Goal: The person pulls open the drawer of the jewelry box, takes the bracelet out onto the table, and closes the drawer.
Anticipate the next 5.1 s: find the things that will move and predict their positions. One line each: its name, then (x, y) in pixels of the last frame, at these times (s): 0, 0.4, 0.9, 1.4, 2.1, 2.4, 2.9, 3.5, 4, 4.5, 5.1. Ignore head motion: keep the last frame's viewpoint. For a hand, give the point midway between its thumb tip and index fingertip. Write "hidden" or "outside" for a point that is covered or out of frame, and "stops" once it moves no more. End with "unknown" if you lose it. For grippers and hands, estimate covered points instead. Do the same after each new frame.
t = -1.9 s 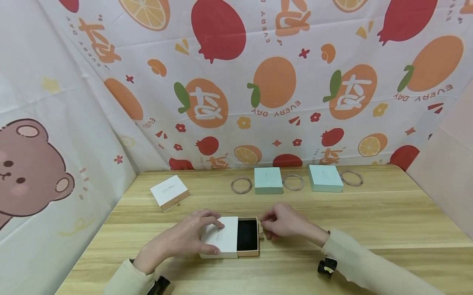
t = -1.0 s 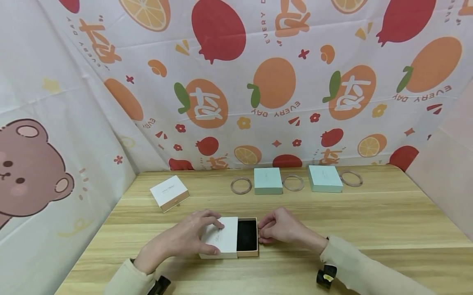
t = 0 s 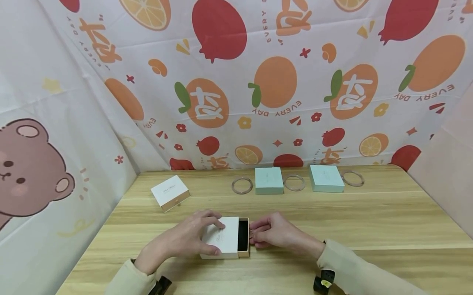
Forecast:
white jewelry box with drawer: (224, 237) (222, 237) (222, 237) (221, 237) (216, 223) (213, 207) (213, 189) (213, 184) stops
white jewelry box with drawer: (171, 193) (171, 193) (171, 193) (171, 193) (171, 193) (171, 193) (171, 193) (171, 193) (171, 193) (171, 193) (180, 216)
left hand: (210, 243) (210, 242) (210, 242) (210, 244) (207, 231) (203, 215) (204, 195) (205, 190) (182, 187) (166, 196) (175, 218)
right hand: (238, 235) (232, 237) (226, 239) (225, 239) (231, 234) (234, 233) (236, 233) (240, 233) (245, 233) (249, 235) (249, 235)

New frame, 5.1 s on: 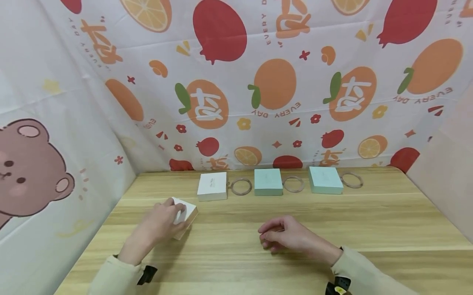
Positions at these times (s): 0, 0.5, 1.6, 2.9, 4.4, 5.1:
white jewelry box with drawer: (180, 216) (202, 229) (219, 234) (222, 231) stops
left hand: (174, 219) (198, 230) (210, 237) stops
right hand: (248, 235) (247, 236) (230, 231) (228, 232) (241, 234) (247, 234)

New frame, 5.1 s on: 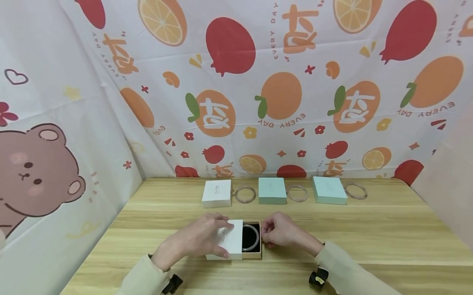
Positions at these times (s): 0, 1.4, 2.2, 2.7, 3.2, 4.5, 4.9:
pale purple bangle bracelet: (249, 238) (249, 238) (249, 238) (249, 238) (253, 236) (278, 224) (291, 227)
right hand: (252, 240) (258, 242) (260, 240) (251, 228) (246, 231) (274, 219) (286, 222)

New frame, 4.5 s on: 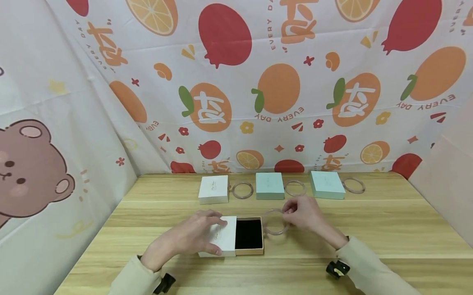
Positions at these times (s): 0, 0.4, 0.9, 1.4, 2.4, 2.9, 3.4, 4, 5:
pale purple bangle bracelet: (276, 222) (289, 224) stops
right hand: (272, 216) (284, 218) (284, 219) (283, 218) (250, 234) (247, 234) (242, 234) (234, 236) (225, 239)

